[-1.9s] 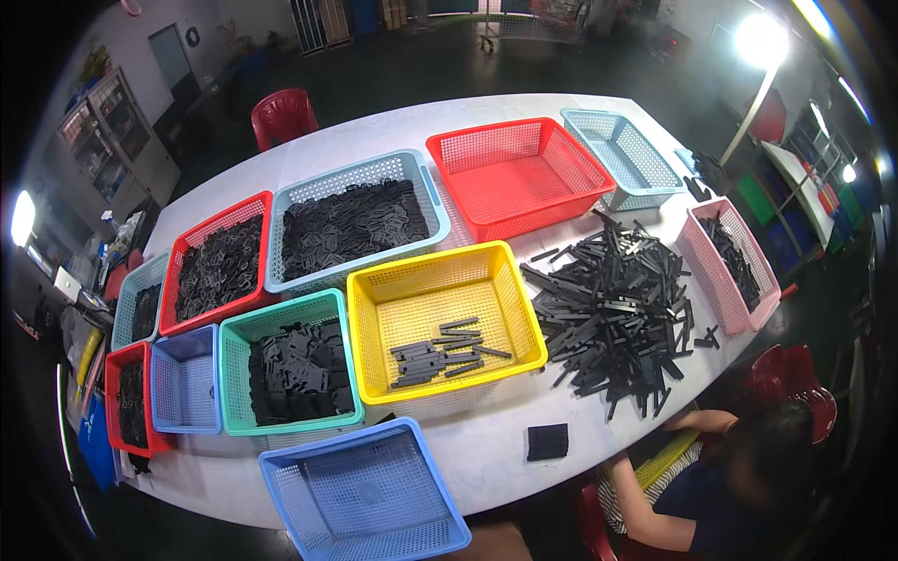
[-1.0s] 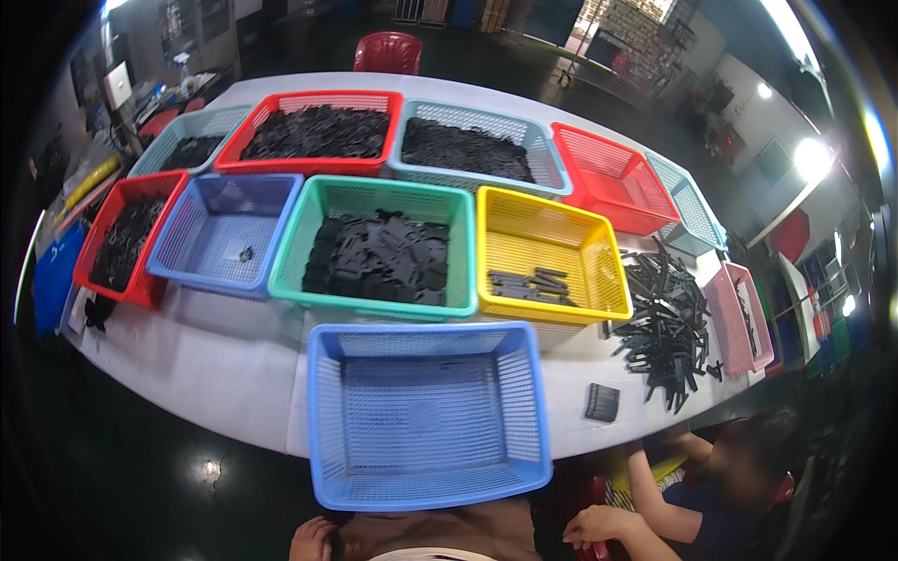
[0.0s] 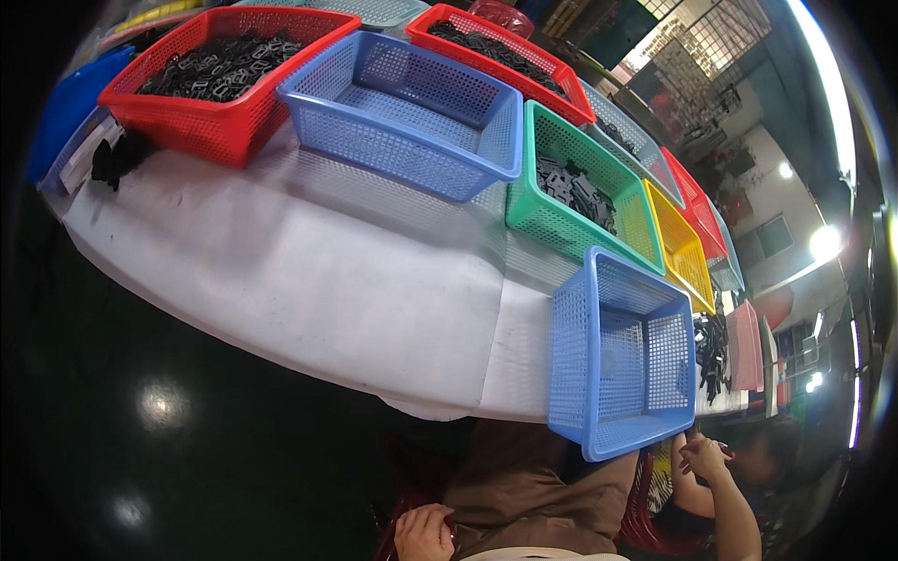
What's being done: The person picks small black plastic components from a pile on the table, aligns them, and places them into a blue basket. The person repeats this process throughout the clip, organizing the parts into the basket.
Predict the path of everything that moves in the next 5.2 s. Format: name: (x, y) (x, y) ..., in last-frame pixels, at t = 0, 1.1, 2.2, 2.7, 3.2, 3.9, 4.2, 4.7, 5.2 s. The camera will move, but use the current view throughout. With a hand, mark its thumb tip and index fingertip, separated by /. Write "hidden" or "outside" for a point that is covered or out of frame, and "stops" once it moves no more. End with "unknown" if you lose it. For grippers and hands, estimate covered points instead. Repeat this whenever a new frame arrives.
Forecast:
large blue plastic basket: (624, 353) (631, 361) (586, 474) (565, 474) stops
stack of black plastic bars: (687, 377) (687, 377) (687, 377) (687, 377) (674, 376) (661, 374) (654, 375) (654, 373) (660, 370)
left hand: (444, 524)/(448, 512) (302, 309)/(308, 268) (539, 472)/(549, 425) (492, 470)/(489, 428) (543, 465)/(521, 462) (632, 390)/(636, 373) (628, 358)/(642, 334) (578, 397)/(595, 372) (522, 459)/(531, 422)
right hand: (685, 455)/(684, 455) (679, 383)/(677, 375) (627, 485)/(635, 471) (622, 480)/(630, 461) (667, 396)/(681, 359) (648, 386)/(670, 345) (653, 395)/(660, 370) (649, 383)/(655, 369) (658, 379)/(660, 367)

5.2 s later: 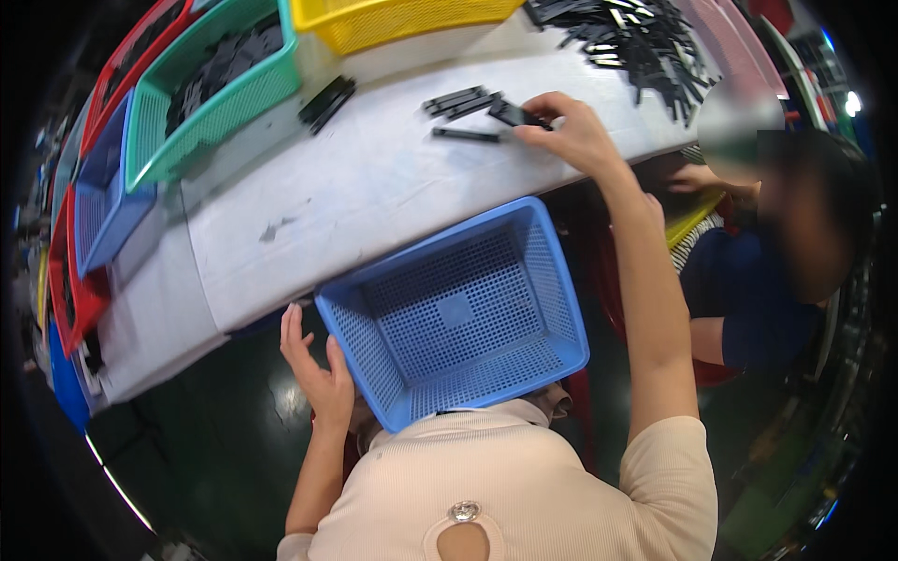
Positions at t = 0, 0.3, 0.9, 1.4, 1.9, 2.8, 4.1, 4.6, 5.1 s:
stack of black plastic bars: (519, 116) (481, 262) (484, 254) (488, 251) stops
small bunch of black plastic bars: (469, 107) (469, 107) (469, 107) (469, 107) (469, 107) (470, 113) (464, 150) (505, 269) (491, 264)
black plastic bar: (466, 135) (466, 135) (466, 135) (466, 135) (466, 135) (466, 135) (465, 158) (507, 274) (493, 269)
left hand: (328, 341)/(297, 309) (362, 352)/(329, 318) (361, 350)/(345, 314) (358, 353)/(342, 319) (358, 353)/(340, 322) (328, 333)/(321, 335) (444, 165)/(440, 147) (491, 283)/(484, 269) (473, 279)/(464, 260)
right hand: (516, 134)/(524, 111) (497, 279)/(489, 242) (492, 264)/(487, 252) (465, 299)/(451, 265) (446, 304)/(425, 276) (488, 125)/(492, 99) (494, 160)/(494, 135) (535, 157)/(540, 131) (532, 156)/(538, 130)

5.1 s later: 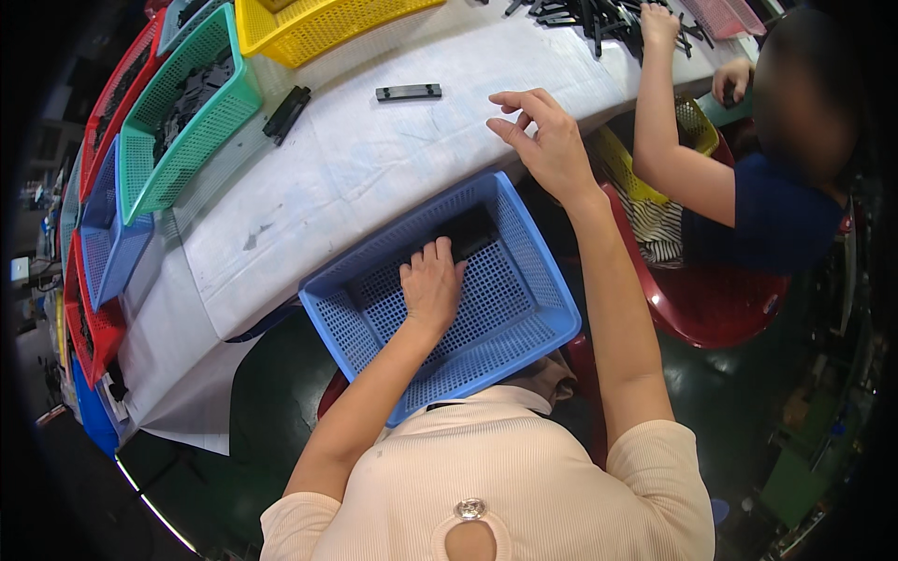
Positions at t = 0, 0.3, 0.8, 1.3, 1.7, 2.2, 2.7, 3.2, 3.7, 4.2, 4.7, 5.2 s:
pair of black plastic bars: (408, 93) (407, 90) (453, 219) (460, 264) (479, 255) (475, 248) (472, 248) (477, 248) (477, 248) hidden hidden hidden
left hand: (461, 262)/(448, 244) (458, 257)/(445, 235) (426, 281)/(419, 259) (441, 279)/(437, 267) (452, 264)/(452, 261) (450, 260)/(448, 259) (446, 258)/(431, 240) (451, 258)/(443, 227) (442, 256)/(438, 232) (445, 232)/(460, 203) (397, 143)/(403, 118) (395, 140)/(402, 118)
right hand: (487, 125)/(490, 99) (417, 109)/(414, 76) (452, 223)/(448, 205) (490, 267)/(484, 256) (503, 276)/(504, 263) (502, 274)/(503, 259) (500, 286)/(499, 265) (501, 282)/(499, 260) (505, 284)/(505, 262) (505, 207)/(507, 201) (553, 32)/(606, 30) (573, 25)/(599, 27)

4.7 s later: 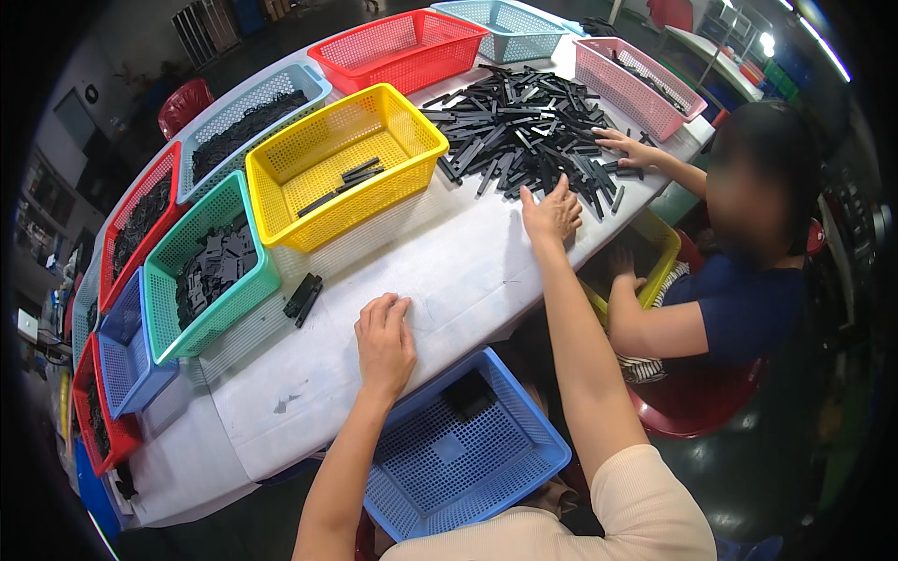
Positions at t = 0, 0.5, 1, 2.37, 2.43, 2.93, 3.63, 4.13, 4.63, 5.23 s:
black plastic bar: hidden hidden (501, 208) (427, 300) (426, 300) (429, 301) (430, 328) stops
black plastic bar: hidden hidden (508, 214) (466, 282) (467, 282) (432, 292) (433, 320) stops
black plastic bar: hidden hidden hidden (507, 212) (507, 212) (508, 212) (435, 281) (439, 295) (431, 311) (428, 312)
black plastic bar: hidden hidden hidden hidden hidden hidden hidden hidden (510, 203) (435, 289)
left hand: (402, 324)/(404, 302) (400, 322)/(404, 303) (399, 321)/(403, 304) (415, 313)/(411, 295) (413, 316)/(409, 298) (418, 314)/(412, 291) (419, 340)/(414, 320) (417, 339)/(410, 311) (422, 339)/(412, 316) (422, 339)/(407, 306)
right hand: (522, 192)/(567, 177) (538, 179)/(561, 175) (495, 214)/(507, 203) (487, 285)/(486, 276) (486, 287)/(485, 279) (509, 220)/(501, 209) (458, 284)/(453, 270) (466, 300)/(457, 288) (513, 206)/(507, 196) (464, 288)/(452, 276)

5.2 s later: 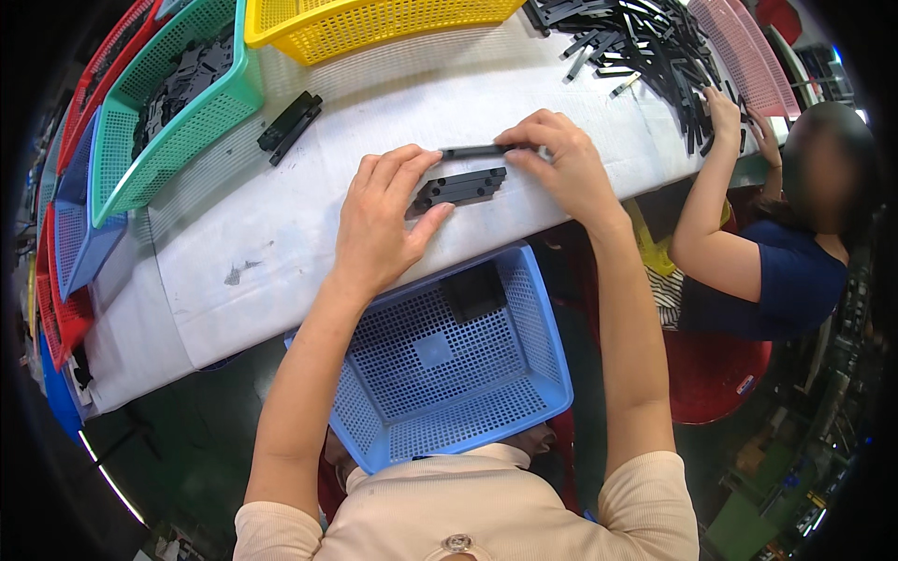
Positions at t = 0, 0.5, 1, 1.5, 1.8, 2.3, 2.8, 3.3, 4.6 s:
black plastic bar: (474, 150) (458, 173) (461, 173) (461, 173) (460, 173) (459, 173) (455, 175) (459, 173) (457, 184)
black plastic bar: hidden (574, 63) (515, 127) (476, 138) (473, 125) (462, 163) (456, 166) (455, 164) (453, 175)
black plastic bar: hidden hidden hidden hidden hidden hidden (548, 89) (463, 151) (452, 163)
left hand: (441, 210)/(434, 161) (441, 215)/(436, 173) (442, 213)/(437, 171) (443, 213)/(436, 172) (443, 215)/(435, 172) (439, 215)/(435, 165) (440, 215)/(434, 166) (446, 214)/(431, 150) (442, 251)/(407, 188)
right hand: (513, 160)/(502, 140) (562, 75)/(582, 64) (534, 144)/(536, 129) (512, 142)/(509, 131) (505, 130)/(504, 122) (604, 97)/(591, 79) (545, 85)/(542, 71) (510, 147)/(495, 130) (480, 233)/(503, 186)

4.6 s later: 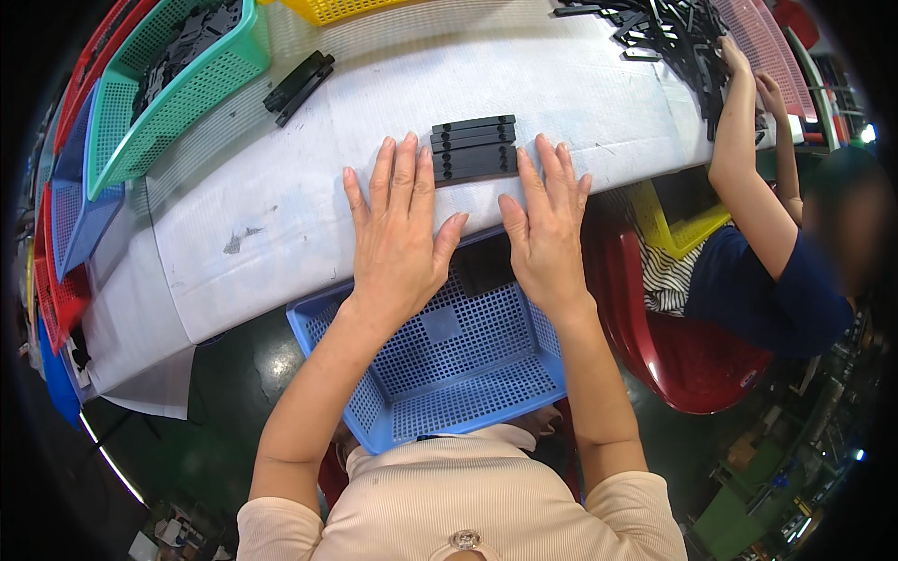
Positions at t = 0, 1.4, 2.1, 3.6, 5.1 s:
black plastic bar: (474, 175) (481, 308) (488, 306) hidden hidden
black plastic bar: (474, 167) (481, 301) (487, 300) hidden hidden
black plastic bar: (474, 158) (480, 295) (486, 293) hidden hidden
black plastic bar: (473, 137) (473, 137) (473, 137) (473, 137) (497, 317)
black plastic bar: (473, 125) (473, 125) (473, 125) (473, 125) (495, 308)
left hand: (455, 220)/(421, 153) (461, 324)/(465, 293) (466, 315)/(459, 297) (499, 302)/(494, 271) (475, 329)/(483, 300)
right hand: (497, 203)/(522, 155) (501, 312)/(496, 290) (512, 300)/(507, 283) (558, 296)/(560, 281) (522, 320)/(518, 296)

